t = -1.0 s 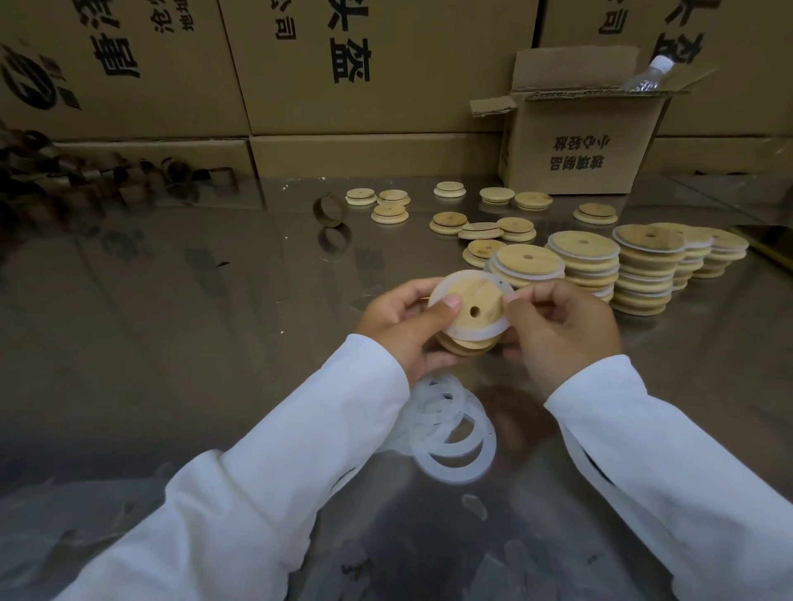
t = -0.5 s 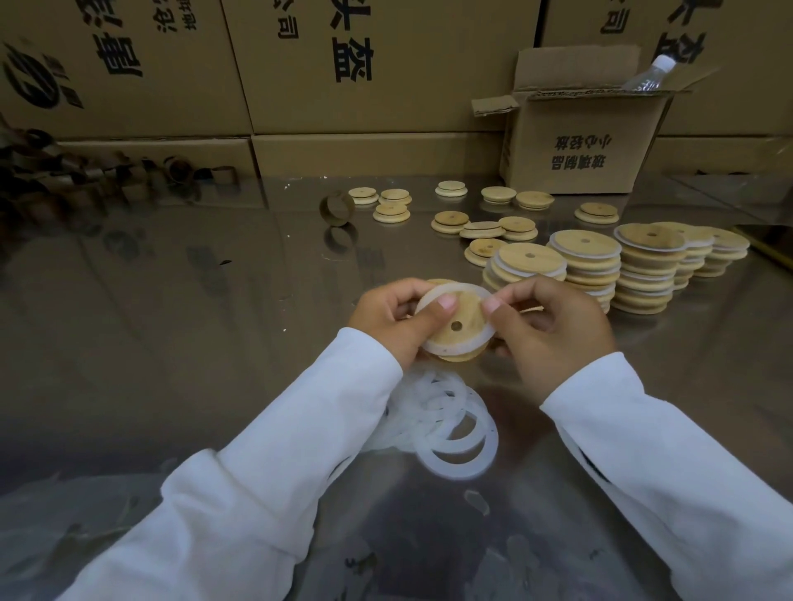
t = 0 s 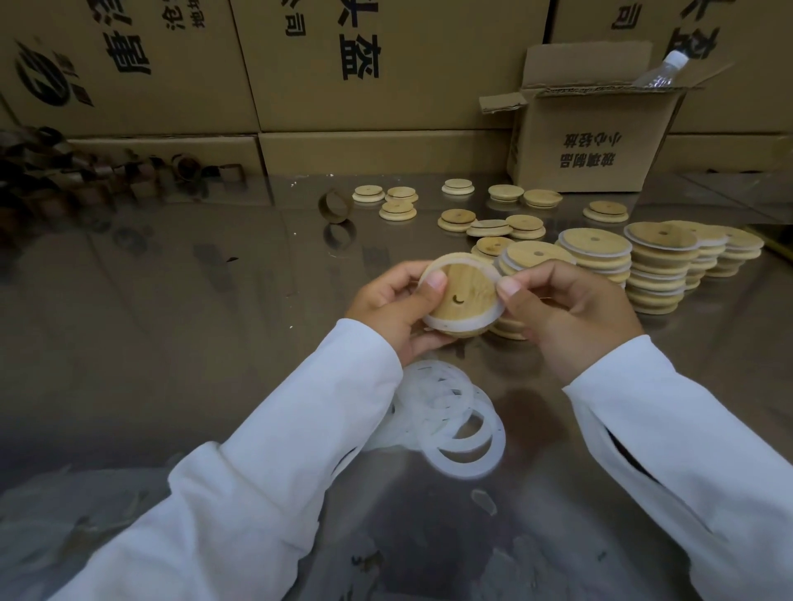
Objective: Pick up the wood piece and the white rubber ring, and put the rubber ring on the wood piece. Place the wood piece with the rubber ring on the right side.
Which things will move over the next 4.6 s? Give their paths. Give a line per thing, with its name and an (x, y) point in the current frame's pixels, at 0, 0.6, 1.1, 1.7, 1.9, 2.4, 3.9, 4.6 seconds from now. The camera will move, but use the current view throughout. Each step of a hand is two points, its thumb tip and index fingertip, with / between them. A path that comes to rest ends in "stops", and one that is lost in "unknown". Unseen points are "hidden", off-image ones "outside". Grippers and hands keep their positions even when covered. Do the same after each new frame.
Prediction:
round wooden lid with a hole: (461, 295) (472, 306) (467, 312) (469, 326) (475, 329) (465, 325) (457, 301) (452, 284)
white rubber ring: (461, 292) (472, 306) (469, 313) (471, 326) (477, 329) (467, 325) (457, 303) (452, 288)
left hand: (445, 277)/(458, 273) (472, 303)/(468, 293) (462, 292)/(463, 286) (463, 305)/(466, 300) (468, 308)/(468, 305) (459, 303)/(463, 295) (438, 283)/(448, 278) (439, 262)/(431, 272)
right hand: (495, 279)/(497, 291) (502, 288)/(506, 294) (505, 280)/(502, 287) (494, 300)/(494, 309) (508, 294)/(506, 306) (506, 294)/(505, 309) (489, 292)/(493, 301) (573, 283)/(579, 268)

